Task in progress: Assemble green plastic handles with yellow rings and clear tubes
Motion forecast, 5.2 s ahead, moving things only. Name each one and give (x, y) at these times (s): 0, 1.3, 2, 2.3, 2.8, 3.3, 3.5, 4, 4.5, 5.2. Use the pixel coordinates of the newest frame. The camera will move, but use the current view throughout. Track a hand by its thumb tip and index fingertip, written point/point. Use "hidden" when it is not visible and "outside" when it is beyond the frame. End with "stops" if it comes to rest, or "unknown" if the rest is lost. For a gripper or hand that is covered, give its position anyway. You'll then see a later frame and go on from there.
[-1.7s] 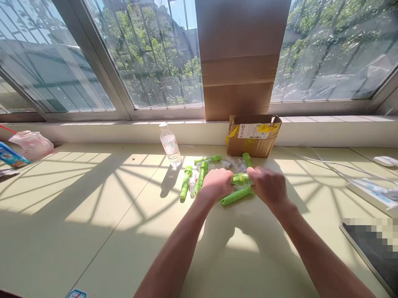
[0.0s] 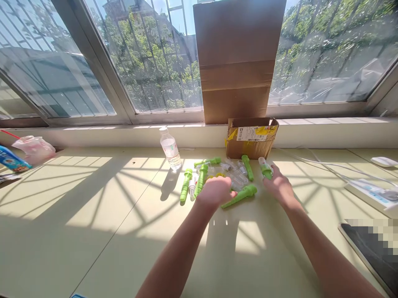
green handle with clear tube: (268, 174) (270, 184) stops
green plastic handle: (239, 196) (239, 196) (243, 190) (238, 196) (238, 198) (239, 199) (237, 202) (237, 205) stops
small clear and white insert: hidden hidden hidden hidden (255, 189) (256, 194) (255, 195) (253, 197) (253, 197) hidden
left hand: (236, 194)/(227, 191) (227, 188)/(220, 187) (234, 207)/(237, 195) (234, 206)/(235, 199) (238, 209)/(231, 205) (235, 208)/(235, 201) (235, 209)/(233, 203) (237, 211)/(231, 207) stops
right hand: (265, 177)/(271, 166) (256, 182)/(250, 179) (240, 199)/(239, 205) (246, 197)/(242, 192) (253, 190)/(250, 186) (252, 190)/(248, 188) (250, 192)/(246, 190) (248, 194)/(243, 194) (248, 195)/(243, 195) (247, 195)/(248, 205)

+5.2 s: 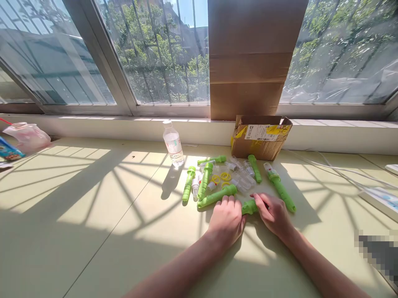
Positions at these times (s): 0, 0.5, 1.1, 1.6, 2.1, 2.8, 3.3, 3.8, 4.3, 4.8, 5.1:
green plastic handle: (244, 209) (243, 208) (245, 216) (242, 211) (239, 206) (238, 206) (237, 204) stops
left hand: (243, 216)/(238, 211) (244, 215)/(237, 211) (235, 215)/(240, 216) (237, 212)/(240, 214) (231, 212)/(236, 207) (235, 210)/(235, 207) (236, 209)/(233, 205) (232, 208)/(232, 205) stops
right hand: (256, 198)/(256, 208) (254, 199)/(254, 209) (266, 190)/(256, 195) (250, 213)/(249, 216) (250, 201)/(252, 206) (255, 196)/(252, 198) (248, 203)/(251, 196) (248, 203)/(251, 200) (247, 203)/(251, 204) stops

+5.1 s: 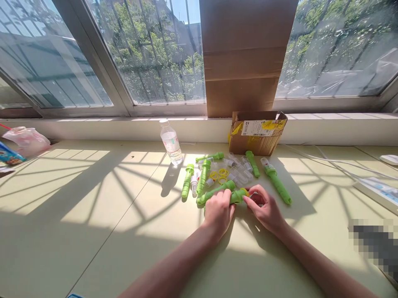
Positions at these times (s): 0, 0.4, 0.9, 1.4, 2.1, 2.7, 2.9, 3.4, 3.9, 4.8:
left hand: (230, 203)/(229, 200) (230, 204)/(229, 200) (230, 203)/(229, 200) (231, 203)/(229, 200) (233, 203)/(230, 200) (239, 201)/(236, 198) (237, 201)/(234, 198) (234, 201)/(233, 200) (241, 200)/(235, 200) (245, 210)/(240, 205)

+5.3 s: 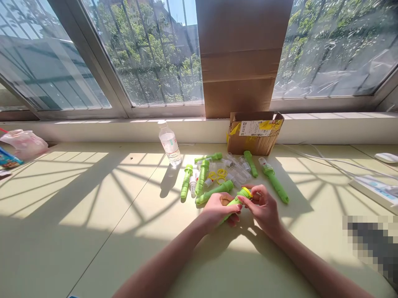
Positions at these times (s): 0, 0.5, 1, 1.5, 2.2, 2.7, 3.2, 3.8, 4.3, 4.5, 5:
left hand: (246, 206)/(239, 205) (241, 205)/(240, 201) (237, 205)/(236, 197) (239, 204)/(230, 210) (239, 205)/(233, 209) (234, 203)/(229, 208) (232, 203)/(228, 202) (238, 208)/(237, 206) (238, 206)/(240, 199) (237, 206)/(240, 197) (234, 203)/(236, 194)
right hand: (241, 199)/(253, 199) (255, 192)/(254, 196) (251, 192)/(245, 190) (251, 193)/(246, 194) (253, 198)/(244, 192) (250, 197)/(242, 192) (251, 195)/(240, 190) (254, 193)/(248, 189) (253, 195)/(247, 188) (253, 195)/(247, 187) (252, 195)/(245, 185)

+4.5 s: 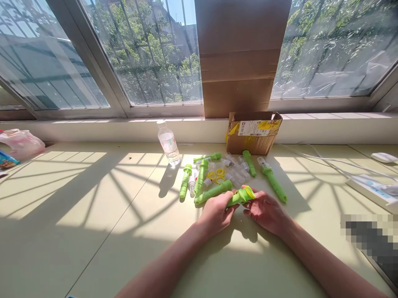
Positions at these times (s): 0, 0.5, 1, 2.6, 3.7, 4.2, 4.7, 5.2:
left hand: (236, 206)/(239, 197) (233, 203)/(235, 194) (240, 206)/(235, 209) unknown

